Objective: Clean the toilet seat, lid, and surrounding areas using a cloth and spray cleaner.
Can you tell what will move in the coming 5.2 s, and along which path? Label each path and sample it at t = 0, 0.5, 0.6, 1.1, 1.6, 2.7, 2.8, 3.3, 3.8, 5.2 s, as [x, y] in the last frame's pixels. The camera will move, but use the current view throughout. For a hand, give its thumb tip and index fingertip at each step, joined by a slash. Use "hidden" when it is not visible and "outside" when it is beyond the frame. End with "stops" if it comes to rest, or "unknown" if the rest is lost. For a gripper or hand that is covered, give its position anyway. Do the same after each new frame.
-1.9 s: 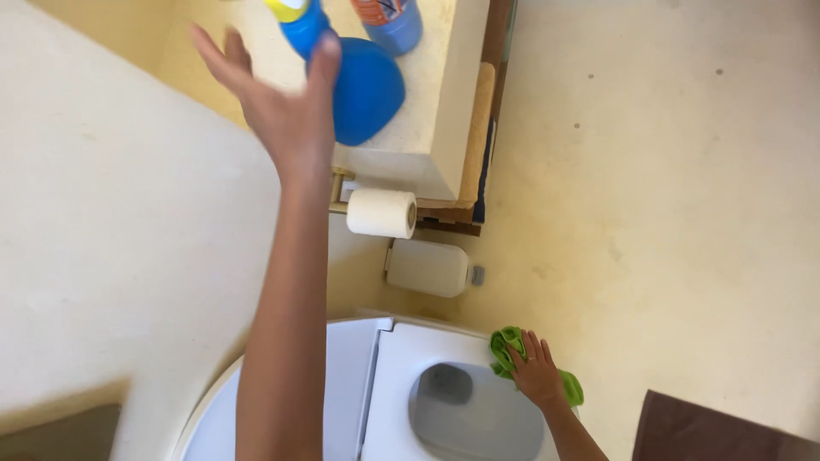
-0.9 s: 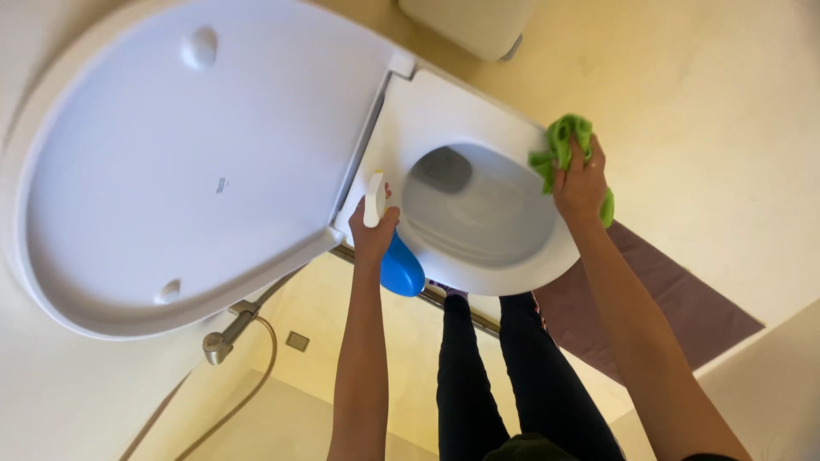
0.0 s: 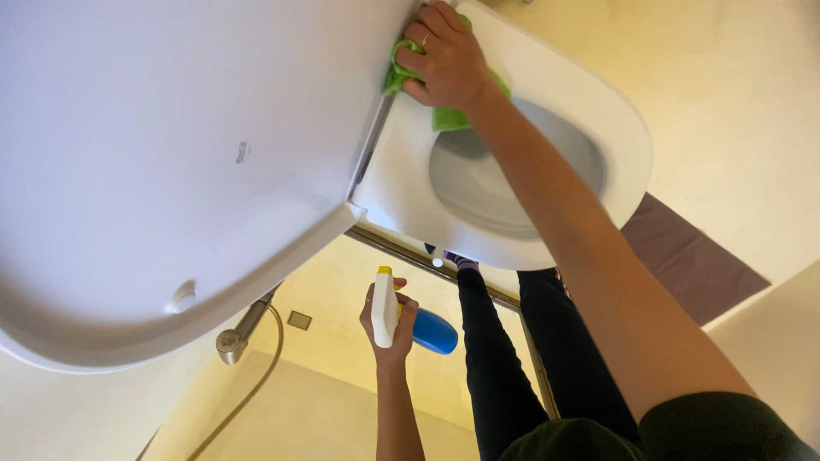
blue spray bottle with white and yellow trigger: [415, 323] [413, 332] [412, 334] [413, 331] [399, 329] [328, 353] [314, 360] [273, 372] [270, 379] [258, 392]
green cleaning cloth: [433, 79] [421, 126] [446, 80] [408, 133] [448, 233] [524, 246] [482, 243] [234, 158] [386, 79] [281, 11]
left hand: [412, 305]/[400, 282] [409, 315]/[396, 291] [409, 318]/[393, 292] [411, 322]/[399, 298] [394, 327]/[372, 300] [308, 368]/[240, 351] [298, 376]/[201, 369] [253, 389]/[166, 334] [247, 397]/[157, 352] [231, 405]/[151, 341]
right hand: [415, 86]/[403, 61] [400, 134]/[390, 115] [409, 87]/[404, 62] [381, 128]/[380, 121] [442, 251]/[424, 241] [527, 262]/[518, 245] [493, 275]/[479, 249] [219, 247]/[208, 198] [374, 88]/[395, 56] [295, 102]/[263, 16]

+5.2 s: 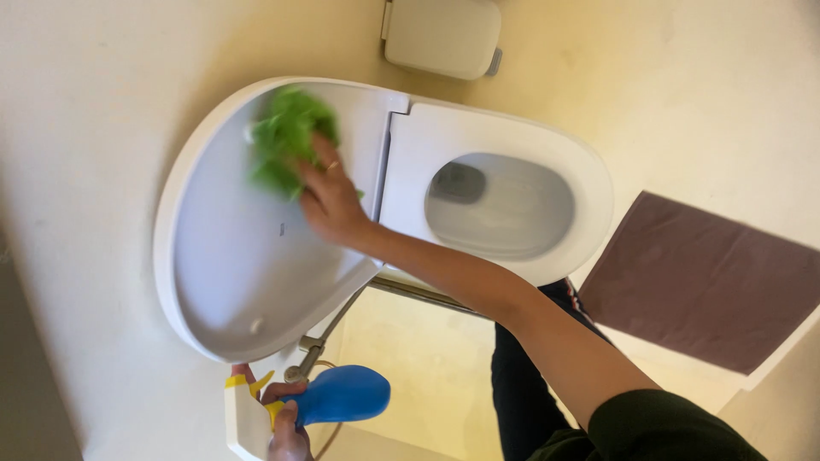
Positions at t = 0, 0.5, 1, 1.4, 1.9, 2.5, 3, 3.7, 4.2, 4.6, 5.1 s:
blue spray bottle with white and yellow trigger: [316, 401] [463, 375] [477, 337] [459, 341] [445, 347] [438, 340] [441, 343] [438, 341] [436, 348] [433, 356] [429, 363]
green cleaning cloth: [292, 141] [541, 221] [533, 172] [493, 272] [485, 156] [400, 148] [384, 236] [392, 134] [410, 155] [400, 211] [391, 248]
white toilet lid: [273, 220] [482, 229] [478, 180] stops
left hand: [297, 408]/[241, 367] [458, 344]/[449, 312] [475, 302]/[462, 278] [456, 317]/[442, 294] [440, 325]/[426, 304] [433, 321]/[417, 301] [436, 328]/[421, 307] [434, 328]/[418, 308] [432, 339]/[419, 323] [431, 344]/[416, 323] [427, 354]/[410, 332]
right hand: [309, 188]/[282, 147] [533, 253]/[524, 238] [539, 190]/[534, 162] [492, 290]/[474, 286] [471, 107]/[478, 99] [381, 142]/[385, 139] [372, 255]/[375, 252] [366, 132]/[358, 123] [382, 132]/[374, 124] [374, 230]/[375, 227] [364, 254]/[366, 247]

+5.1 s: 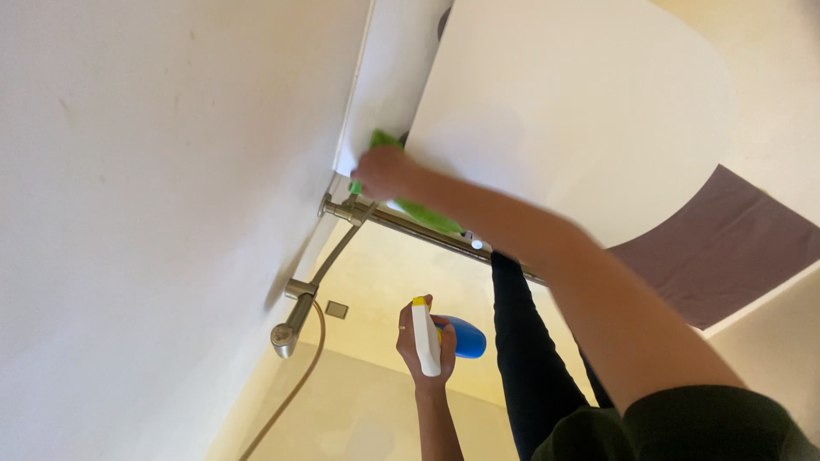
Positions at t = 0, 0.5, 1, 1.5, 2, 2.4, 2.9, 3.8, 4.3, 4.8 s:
blue spray bottle with white and yellow trigger: [450, 337] [449, 321] [464, 322] [482, 318] [491, 305] [521, 319] [524, 377] [580, 210] [562, 177] [550, 167]
green cleaning cloth: [400, 183] [397, 201] [384, 167] [442, 21] [471, 92] [671, 121] [497, 198] [679, 91] outside outside
left hand: [447, 325]/[427, 297] [449, 312]/[429, 283] [464, 312]/[444, 283] [483, 308]/[462, 280] [500, 296]/[478, 264] [533, 313]/[511, 283] [540, 379]/[512, 356] [612, 220]/[557, 219] [592, 184]/[536, 190] [688, 209]/[655, 197]
right hand: [365, 187]/[367, 178] [427, 228]/[404, 223] [407, 183]/[382, 164] outside [476, 109]/[469, 101] [687, 94]/[719, 54] [505, 237]/[492, 217] [679, 75]/[690, 52] outside outside

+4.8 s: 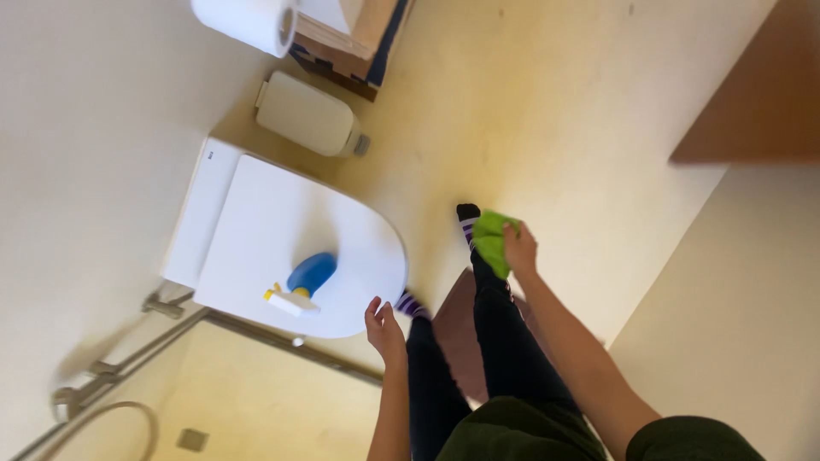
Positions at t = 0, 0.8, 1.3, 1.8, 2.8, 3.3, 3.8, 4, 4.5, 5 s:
green cleaning cloth: [493, 241] [322, 111] [315, 119] [309, 104] [312, 108] [354, 127] [400, 128] [410, 138] [370, 97] [345, 109]
white pedal bin lid: [305, 114] [305, 114] [305, 114] [305, 114] [305, 114] [305, 114] [294, 103] [291, 100] [309, 119] [309, 119]
left hand: [385, 302]/[372, 297] [352, 159]/[343, 160] [334, 146]/[324, 150] [334, 146]/[320, 151] [351, 135]/[319, 153] [352, 142]/[313, 152] [309, 115]/[271, 133] [294, 109]/[262, 123] [356, 139]/[319, 148] [304, 115]/[272, 135]
right hand: [508, 224]/[505, 224] [335, 132]/[323, 115] [323, 133]/[303, 132] [302, 128]/[279, 119] [315, 133]/[289, 122] [380, 128]/[363, 133] [409, 125]/[397, 118] [409, 126]/[402, 120] [376, 98]/[366, 86] [369, 124]/[352, 116]

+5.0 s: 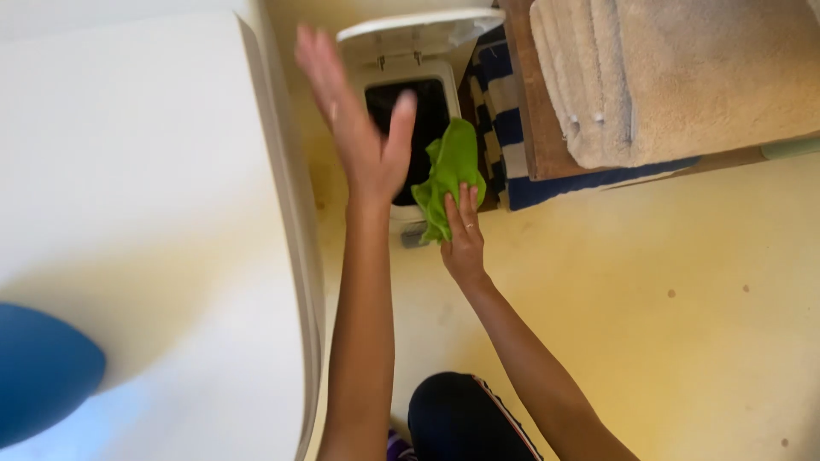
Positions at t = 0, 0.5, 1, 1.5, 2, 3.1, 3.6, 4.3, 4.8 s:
green cleaning cloth: [451, 177] [462, 201] [390, 145] [397, 150] [483, 16] [426, 168] [374, 255] [321, 272] [336, 259]
left hand: [406, 104]/[321, 58] [400, 199]/[372, 176] [392, 205]/[366, 180] [391, 199]/[372, 174] [395, 202]/[377, 176] [394, 189]/[370, 160] [344, 276]/[314, 265] [359, 350]/[333, 311] [355, 349]/[335, 310]
right hand: [453, 225]/[448, 193] [459, 231]/[458, 200] [349, 145]/[346, 124] [387, 172]/[387, 134] outside [438, 175]/[432, 140] [368, 258]/[369, 229] [295, 270]/[285, 248] [319, 271]/[313, 245]

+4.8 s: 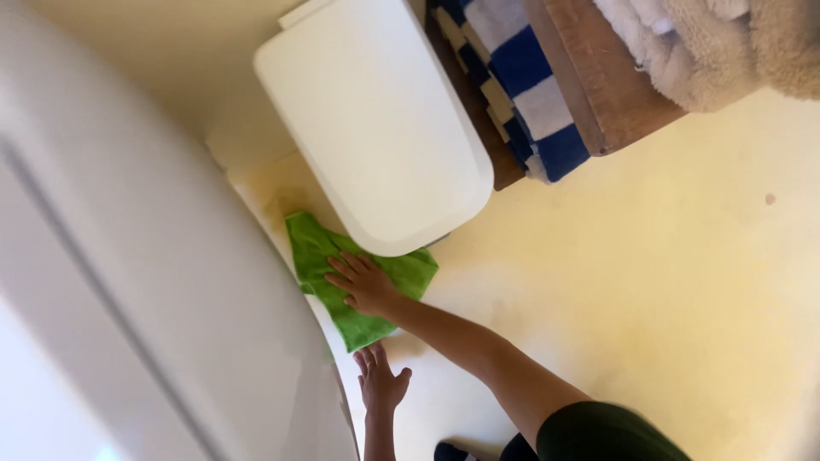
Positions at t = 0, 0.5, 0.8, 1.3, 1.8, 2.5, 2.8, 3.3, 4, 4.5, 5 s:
green cleaning cloth: [355, 280] [399, 310] [371, 275] [600, 186] [538, 411] hidden outside outside outside outside outside
left hand: [409, 370]/[373, 335] [409, 368]/[371, 341] [417, 367]/[375, 334] [413, 342]/[378, 320] outside unknown
right hand: [341, 300]/[324, 274] [388, 350]/[368, 320] [381, 318]/[349, 290] [582, 181]/[592, 168] [590, 396]/[569, 362] unknown

